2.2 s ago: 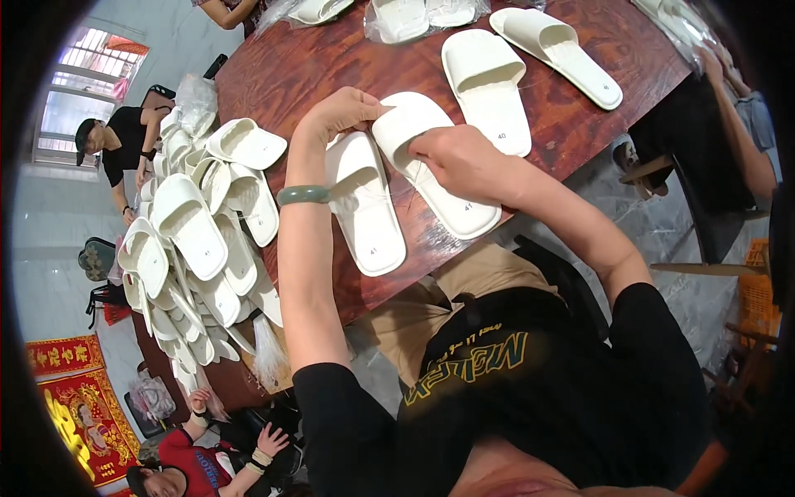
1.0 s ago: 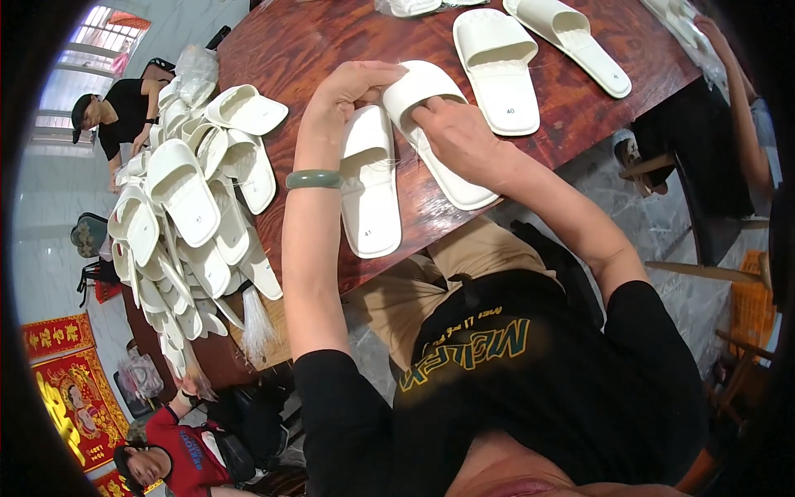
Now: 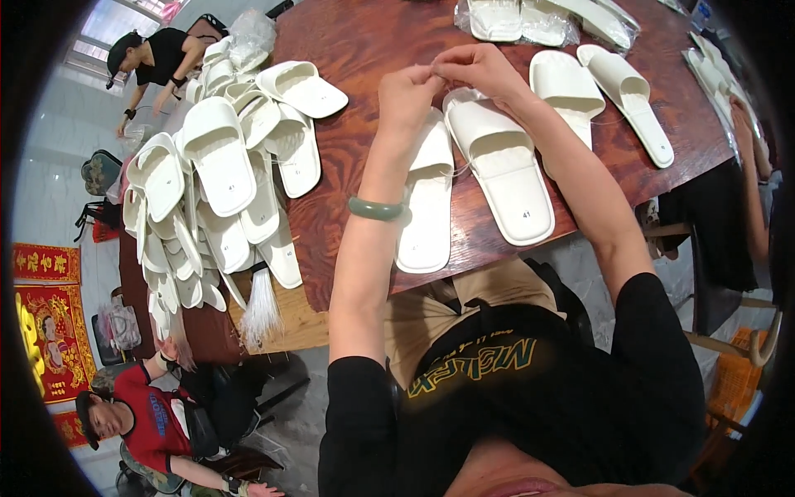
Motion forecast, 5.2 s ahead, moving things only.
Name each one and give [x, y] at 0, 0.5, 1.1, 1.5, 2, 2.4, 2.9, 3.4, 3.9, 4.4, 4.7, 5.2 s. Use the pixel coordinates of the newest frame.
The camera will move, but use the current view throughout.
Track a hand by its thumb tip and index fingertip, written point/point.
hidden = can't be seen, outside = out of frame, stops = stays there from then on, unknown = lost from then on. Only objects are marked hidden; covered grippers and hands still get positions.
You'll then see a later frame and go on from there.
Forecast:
thin clear plastic tie: [434, 70] [427, 73] [419, 77] [415, 77] [420, 81] [417, 77] [417, 82] [422, 84] [424, 86] stops
left hand: [439, 73]/[447, 77] [406, 99]/[410, 88] [395, 81]/[401, 81] [400, 80]/[408, 81] [405, 79]/[417, 84] [398, 79]/[411, 82] [410, 88]/[421, 94] stops
right hand: [438, 67]/[434, 68] [444, 54]/[435, 57] [432, 79]/[424, 76] [428, 81]/[429, 88] [432, 81]/[433, 88] [433, 81]/[431, 81] [431, 89]/[428, 82] [434, 89]/[429, 82] stops

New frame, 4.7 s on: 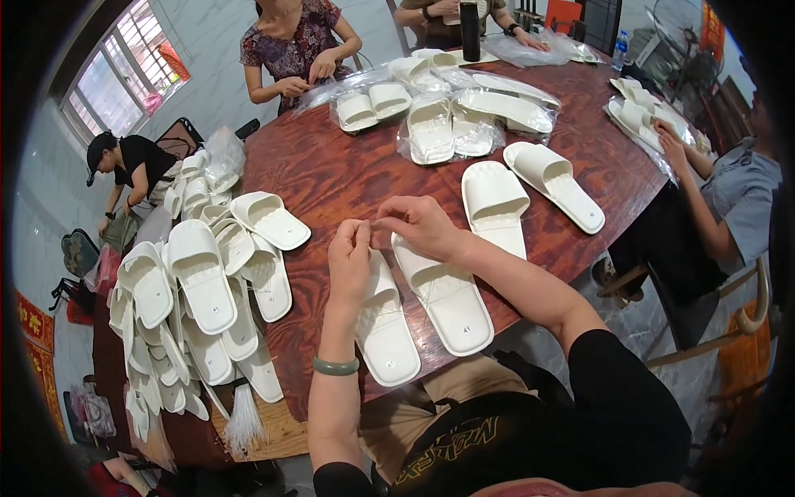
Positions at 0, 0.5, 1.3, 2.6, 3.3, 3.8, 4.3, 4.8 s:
white slipper, size 41: [384, 317] [384, 317] [384, 317] [384, 317] [384, 317] [373, 294] [232, 212] [223, 219]
white slipper, size 41: [443, 292] [443, 292] [443, 292] [443, 292] [443, 292] [432, 294] [284, 200] [282, 207]
left hand: [365, 223]/[372, 233] [365, 221]/[373, 231] [368, 220]/[374, 227] [374, 219]/[374, 224] outside [403, 271]/[376, 289] [255, 180]/[238, 191] [264, 201]/[248, 212]
right hand: [384, 222]/[381, 218] [384, 222]/[379, 218] [387, 220]/[382, 215] [391, 217]/[386, 212] [387, 199]/[387, 200] [377, 201]/[375, 202] [380, 195]/[378, 196] [373, 231]/[375, 225]

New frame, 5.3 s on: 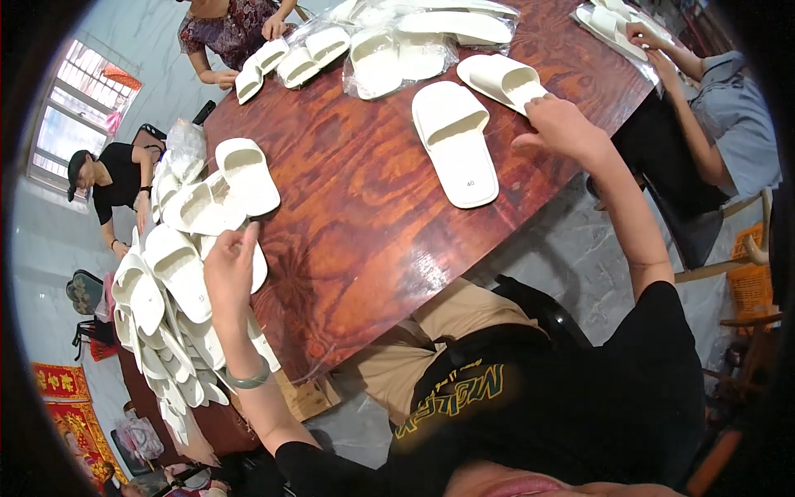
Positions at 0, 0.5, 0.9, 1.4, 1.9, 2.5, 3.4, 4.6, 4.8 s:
white slipper, size 40: [455, 143] [441, 158] [398, 173] [333, 244] stops
white slipper, size 45: [518, 91] [500, 99] [464, 137] [391, 222] stops
thin clear plastic tie: hidden hidden hidden hidden hidden hidden hidden [369, 303] [352, 301]
left hand: [254, 225]/[245, 245] [375, 260]/[358, 259] [392, 231]/[348, 203] [300, 256]/[302, 232] [288, 201]/[275, 188] [292, 210]/[296, 202] [313, 243]/[321, 240] [363, 276]/[371, 286] [344, 247]/[352, 257]
right hand: [513, 142]/[527, 119] [469, 128]/[477, 128] [416, 132]/[427, 147] [353, 250]/[364, 234] [307, 218]/[301, 209] [305, 208]/[307, 202] [306, 198]/[312, 198] [320, 168]/[327, 168] [318, 177]/[319, 177]

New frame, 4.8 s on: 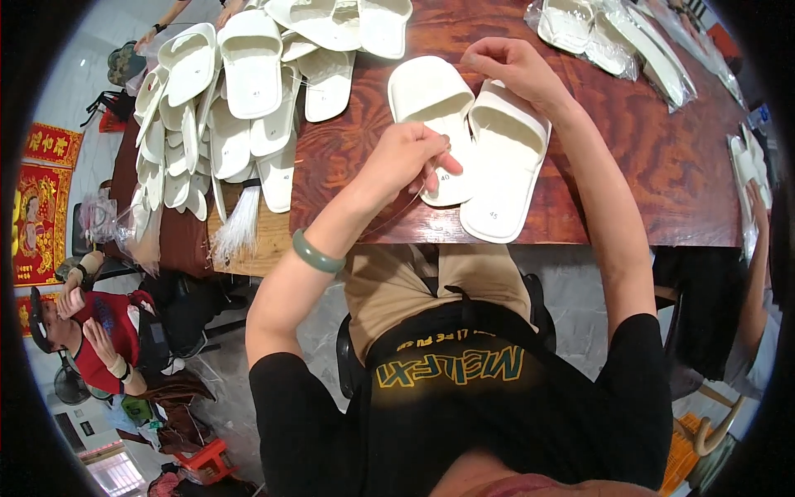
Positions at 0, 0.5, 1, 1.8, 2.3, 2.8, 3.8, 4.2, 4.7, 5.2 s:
white slipper, size 40: [434, 124] [424, 115] [416, 112] [417, 105] [400, 161] stops
thin clear plastic tie: [416, 193] hidden hidden hidden hidden [488, 65] [458, 28] [472, 23] hidden hidden
left hand: [448, 138]/[447, 153] [422, 101]/[422, 114] [431, 96]/[425, 111] [429, 111]/[432, 110] [476, 210]/[497, 182] [483, 74]/[481, 70] [458, 37]/[463, 29] [455, 28]/[459, 19] [420, 73]/[425, 70] [507, 67]/[518, 65]
right hand: [469, 61]/[464, 63] [440, 58]/[440, 63] [410, 65]/[426, 64] [425, 33]/[430, 42] [496, 36]/[495, 42] [498, 36]/[491, 34] [456, 59]/[455, 50] [483, 37]/[480, 28] [497, 145]/[490, 144] [540, 146]/[538, 140]

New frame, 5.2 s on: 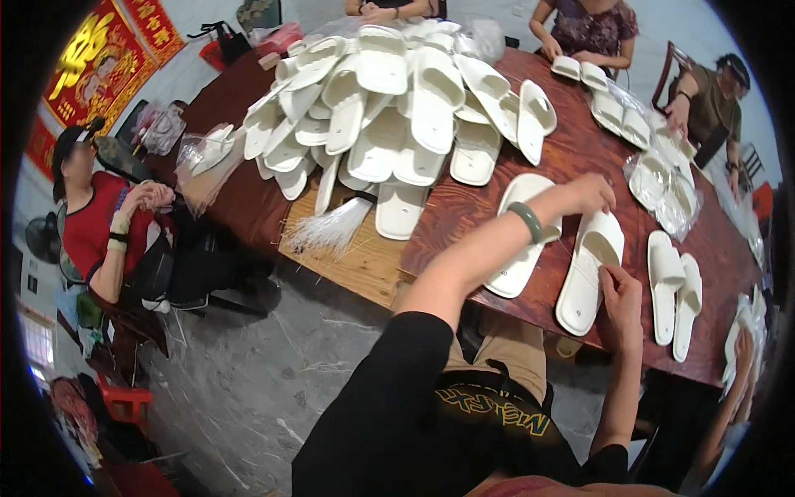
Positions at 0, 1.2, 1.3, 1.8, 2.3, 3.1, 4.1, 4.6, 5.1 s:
white slipper, size 45: [590, 272] [600, 251] [601, 251] [569, 273] stops
left hand: [602, 205]/[609, 206] [575, 189]/[576, 193] [570, 174]/[572, 179] [569, 166]/[571, 169] [570, 171]/[568, 165] [579, 175]/[577, 180] [579, 174]/[580, 176] [582, 187]/[583, 187] [588, 188]/[587, 189]
right hand: [606, 273]/[605, 268] [605, 251]/[604, 249] [611, 236]/[611, 232] [578, 189]/[573, 187] [586, 187]/[577, 186] [583, 188]/[576, 190] [585, 191]/[580, 190] [586, 196]/[583, 189] [596, 193]/[591, 192]

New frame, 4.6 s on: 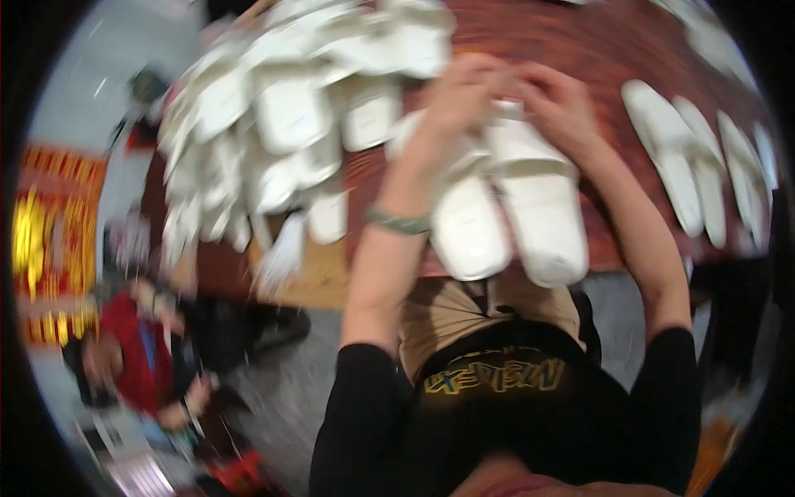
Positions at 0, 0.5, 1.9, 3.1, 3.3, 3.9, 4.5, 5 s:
left hand: [502, 79]/[506, 77] [515, 74]/[515, 75] [513, 71]/[514, 71] [514, 73]/[512, 73] [514, 73]/[514, 74] [511, 71]/[510, 76] [497, 57]/[494, 62] [482, 53]/[481, 50]
right hand: [516, 85]/[509, 77] [532, 73]/[526, 73] [532, 68]/[528, 72] [530, 70]/[525, 72] [530, 71]/[525, 73] [529, 72]/[524, 72] [411, 420]/[357, 463] [494, 86]/[489, 87]

